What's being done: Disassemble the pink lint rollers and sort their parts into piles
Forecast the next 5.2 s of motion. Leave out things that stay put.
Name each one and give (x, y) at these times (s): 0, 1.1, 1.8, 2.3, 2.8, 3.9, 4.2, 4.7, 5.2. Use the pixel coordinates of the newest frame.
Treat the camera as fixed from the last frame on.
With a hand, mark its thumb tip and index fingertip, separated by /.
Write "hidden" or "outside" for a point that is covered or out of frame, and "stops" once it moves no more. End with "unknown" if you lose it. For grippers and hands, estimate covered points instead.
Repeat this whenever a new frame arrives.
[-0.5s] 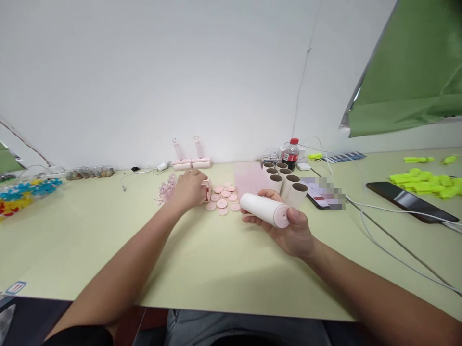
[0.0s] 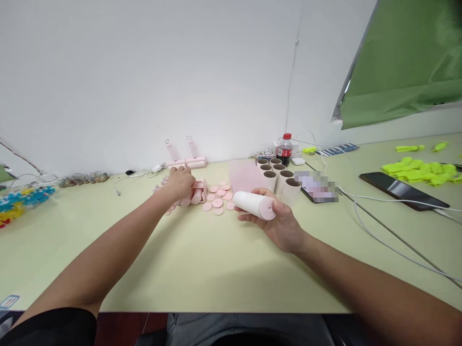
white lint roll with pink end caps: (254, 205) (242, 224) (245, 228) (249, 239) (248, 237) (244, 232) (242, 226) (238, 223) (238, 222)
pink lint roller frame: (192, 183) (225, 227) (232, 220) (230, 227) (232, 229) (233, 225) (230, 226) stops
left hand: (189, 186)/(188, 191) (233, 199)/(237, 196) (248, 225)/(241, 207) (250, 237)/(237, 232) (255, 240)/(240, 234) (246, 229)/(243, 219) (240, 217)/(236, 212) (234, 210)/(230, 206) (230, 211)/(232, 204)
right hand: (272, 199)/(254, 195) (256, 198)/(233, 237) (247, 208)/(231, 222) (242, 218)/(240, 235) (242, 221)/(245, 238) (244, 209)/(243, 238) (242, 210)/(240, 229) (239, 212)/(239, 224) (238, 214)/(239, 224)

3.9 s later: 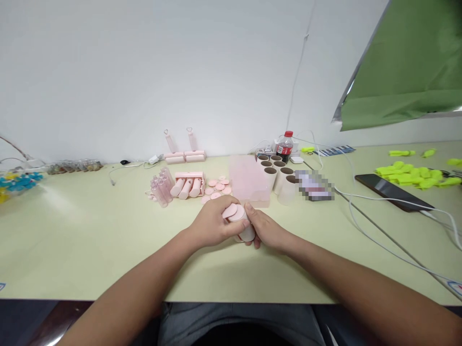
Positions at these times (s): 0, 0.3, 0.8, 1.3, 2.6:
white lint roll with pink end caps: (243, 226) (241, 220) (238, 217) (237, 216) (243, 211)
left hand: (245, 223)/(242, 213) (240, 211)/(235, 206) (234, 204)/(230, 199) (230, 204)/(232, 198) (196, 175)/(197, 177)
right hand: (244, 203)/(241, 232) (242, 204)/(238, 223) (239, 206)/(238, 218) (238, 208)/(238, 218) (237, 227)/(235, 205)

